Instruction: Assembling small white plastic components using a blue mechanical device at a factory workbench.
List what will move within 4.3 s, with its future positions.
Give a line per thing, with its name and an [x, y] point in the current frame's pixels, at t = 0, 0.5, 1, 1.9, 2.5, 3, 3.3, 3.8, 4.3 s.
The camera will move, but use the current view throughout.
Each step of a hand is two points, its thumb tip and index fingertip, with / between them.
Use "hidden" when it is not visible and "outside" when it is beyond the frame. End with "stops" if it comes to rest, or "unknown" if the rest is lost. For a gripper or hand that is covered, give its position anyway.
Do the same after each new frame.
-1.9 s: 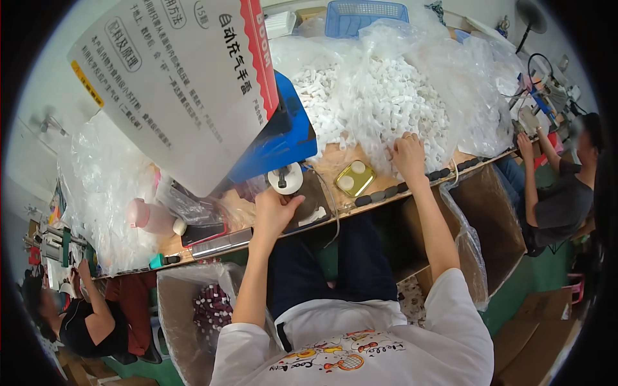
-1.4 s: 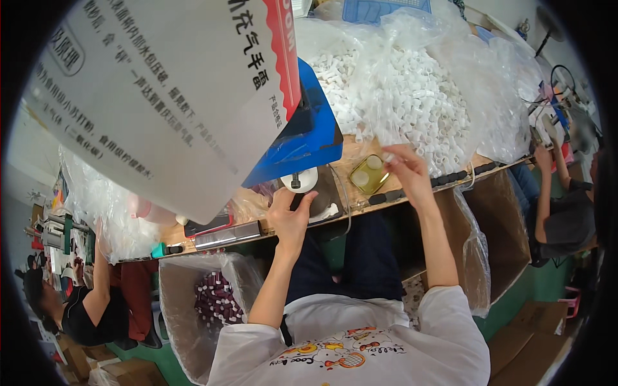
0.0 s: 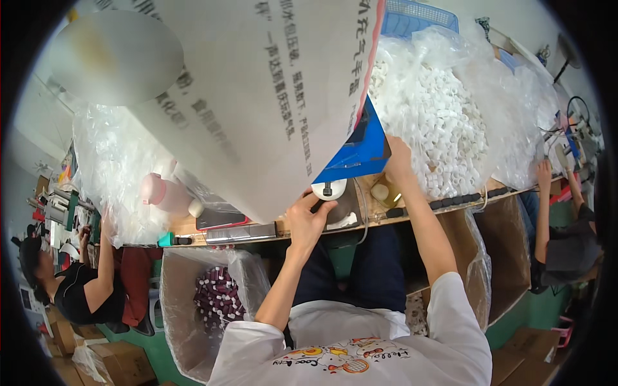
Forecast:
dark purple tube: [317, 207] [228, 269] hidden hidden hidden hidden hidden hidden hidden
dark purple tube: hidden hidden hidden [311, 206] [314, 212] [311, 209] [311, 207] [216, 270] hidden
left hand: [333, 204]/[327, 193] [239, 268]/[231, 259] [263, 197]/[264, 183] [333, 201]/[321, 195] [325, 205]/[322, 193] [325, 205]/[319, 188] [329, 204]/[324, 192] [228, 262]/[219, 256] [273, 189]/[270, 180]
right hand: [380, 148]/[383, 148] [328, 197]/[329, 186] [365, 181]/[368, 173] [393, 186]/[391, 182] [336, 204]/[332, 199] [374, 159]/[374, 150] [380, 162]/[379, 152] [329, 202]/[328, 196] [415, 161]/[417, 156]

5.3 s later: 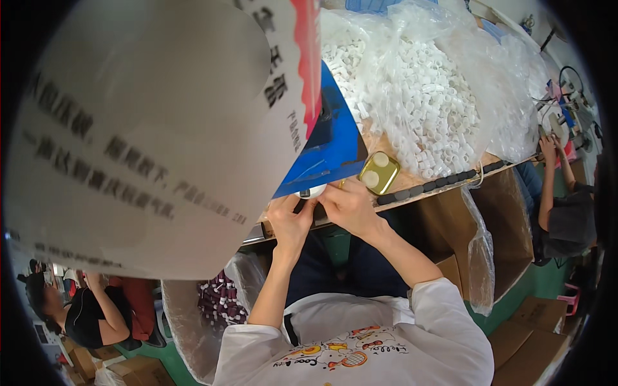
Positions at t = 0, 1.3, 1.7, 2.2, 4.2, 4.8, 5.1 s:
dark purple tube with white insert: [299, 206] [283, 216] [270, 225] [273, 240] [289, 202] [303, 200] [247, 255]
left hand: [314, 195]/[306, 186] [297, 221]/[286, 211] [284, 229]/[274, 219] [288, 243]/[274, 234] [309, 200]/[304, 187] [319, 197]/[313, 186] [293, 214]/[283, 202]
right hand: [323, 192]/[315, 185] [307, 197]/[309, 190] [423, 271]/[422, 263] [351, 153]/[349, 144] [350, 195]/[345, 188] [352, 131]/[353, 122] [326, 172]/[324, 165]

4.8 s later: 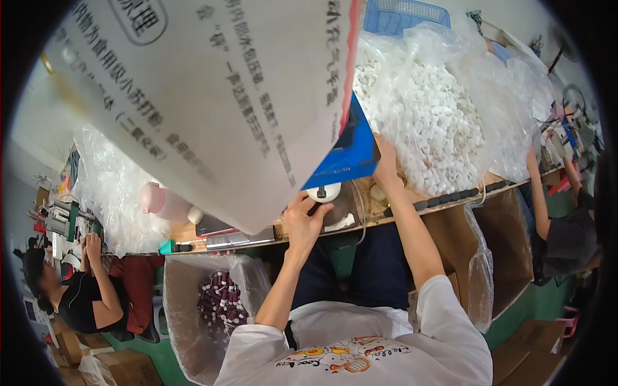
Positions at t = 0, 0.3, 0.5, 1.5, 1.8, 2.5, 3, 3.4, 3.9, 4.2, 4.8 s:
dark purple tube with white insert: [314, 208] [255, 257] [231, 277] hidden hidden hidden hidden hidden hidden hidden hidden
dark purple tube: hidden hidden hidden [305, 209] [312, 212] [316, 210] [313, 215] [314, 210] [221, 277] hidden hidden
small white plastic sleeve: hidden hidden hidden [423, 160] [389, 185] hidden hidden hidden hidden hidden hidden
left hand: [329, 206]/[324, 196] [304, 220]/[294, 208] [236, 274]/[223, 265] [321, 206]/[313, 195] [327, 207]/[321, 197] [326, 206]/[323, 195] [326, 212]/[315, 199] [329, 205]/[321, 195] [228, 271]/[220, 262] [243, 193]/[240, 189] [319, 202]/[313, 195]
right hand: [363, 147]/[365, 138] [337, 183]/[336, 176] [326, 196]/[326, 188] [422, 166]/[422, 163] [392, 190]/[391, 186] [333, 197]/[328, 190] [357, 159]/[357, 154] [361, 159]/[359, 151] [332, 198]/[332, 192] [321, 212]/[315, 206] [426, 166]/[429, 165]

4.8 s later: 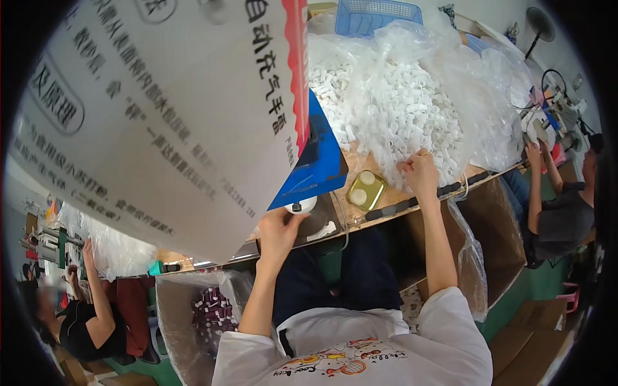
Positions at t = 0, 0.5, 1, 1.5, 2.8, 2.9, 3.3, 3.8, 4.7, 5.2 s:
dark purple tube: hidden hidden hidden hidden hidden [269, 213] [294, 220] [292, 218] [298, 220] [292, 218]
small white plastic sleeve: [403, 168] [356, 194] [332, 195] hidden hidden hidden hidden hidden hidden hidden
small white plastic sleeve: hidden hidden hidden hidden hidden hidden [400, 151] [321, 200] hidden hidden
left hand: [301, 212]/[295, 205] [313, 213]/[300, 207] [310, 213]/[300, 208] [311, 219]/[298, 209] [256, 207]/[246, 195] [280, 216]/[268, 203] [311, 217]/[304, 205] [303, 215]/[300, 204] [313, 223]/[304, 209] [307, 213]/[299, 201]
right hand: [407, 166]/[409, 164] [360, 195]/[360, 193] [340, 195]/[340, 189] [341, 171]/[337, 161] [377, 168]/[380, 167] [399, 159]/[404, 161] [401, 152]/[403, 149] [325, 204]/[321, 196] [342, 162]/[339, 155] [332, 187]/[328, 179]

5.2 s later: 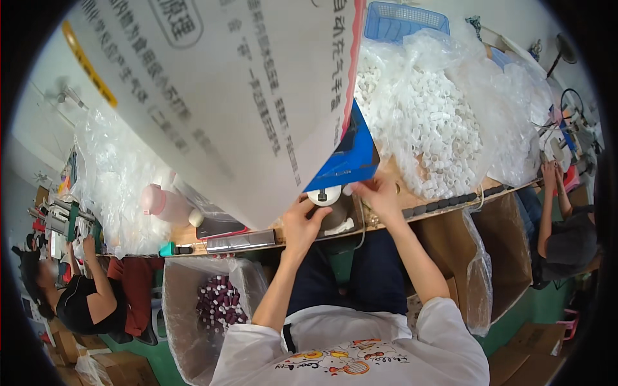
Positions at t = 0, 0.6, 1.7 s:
left hand: [327, 208]/[320, 195] [228, 190]/[221, 183] [330, 208]/[323, 195]
right hand: [354, 185]/[350, 176] [327, 206]/[328, 196] [384, 198]/[382, 194]

